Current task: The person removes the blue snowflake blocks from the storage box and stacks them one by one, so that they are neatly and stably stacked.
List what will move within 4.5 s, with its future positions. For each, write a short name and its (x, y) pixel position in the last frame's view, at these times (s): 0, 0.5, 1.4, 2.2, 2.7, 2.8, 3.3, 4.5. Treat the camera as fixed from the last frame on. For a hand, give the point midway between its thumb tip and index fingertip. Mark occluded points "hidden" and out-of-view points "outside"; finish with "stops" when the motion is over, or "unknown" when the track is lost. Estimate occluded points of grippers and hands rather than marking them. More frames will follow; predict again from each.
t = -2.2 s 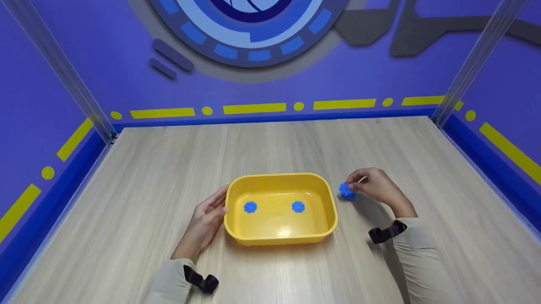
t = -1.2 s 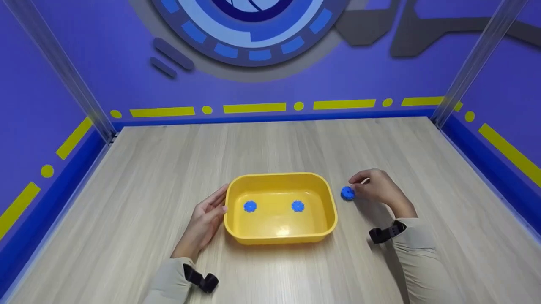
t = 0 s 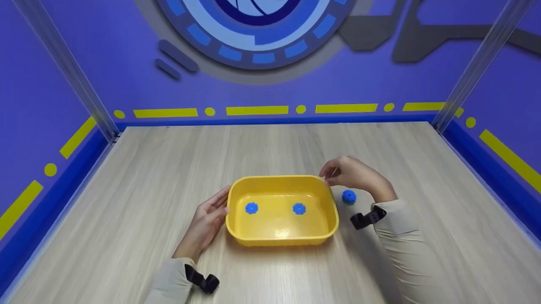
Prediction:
blue snowflake block: (299, 209) (299, 209) (299, 209) (296, 210) (297, 211) (297, 211) (296, 207) (312, 189)
right hand: (326, 183) (308, 192) (297, 203) (299, 213) (299, 211) (299, 210) (299, 206) (316, 187)

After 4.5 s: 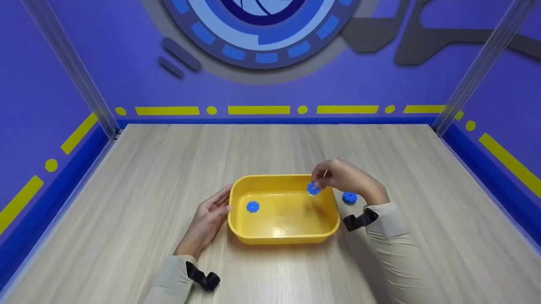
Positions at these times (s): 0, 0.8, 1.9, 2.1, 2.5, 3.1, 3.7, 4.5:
blue snowflake block: (314, 188) (334, 185) (349, 193) stops
right hand: (318, 187) (339, 185) (355, 192) (355, 193) (356, 193) (355, 188) (337, 178) (289, 185)

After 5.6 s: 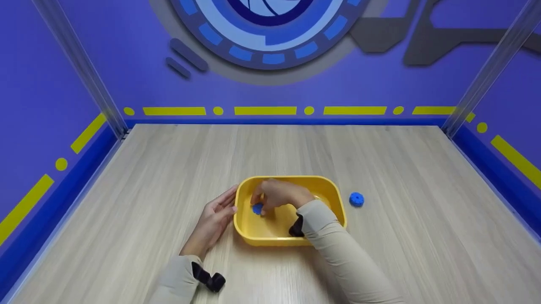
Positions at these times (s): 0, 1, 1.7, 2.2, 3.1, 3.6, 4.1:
blue snowflake block: (258, 209) (275, 215) (285, 207) (295, 201) (326, 194) (341, 193) hidden
right hand: (260, 213) (277, 215) (288, 207) (299, 200) (329, 192) (345, 192) unknown

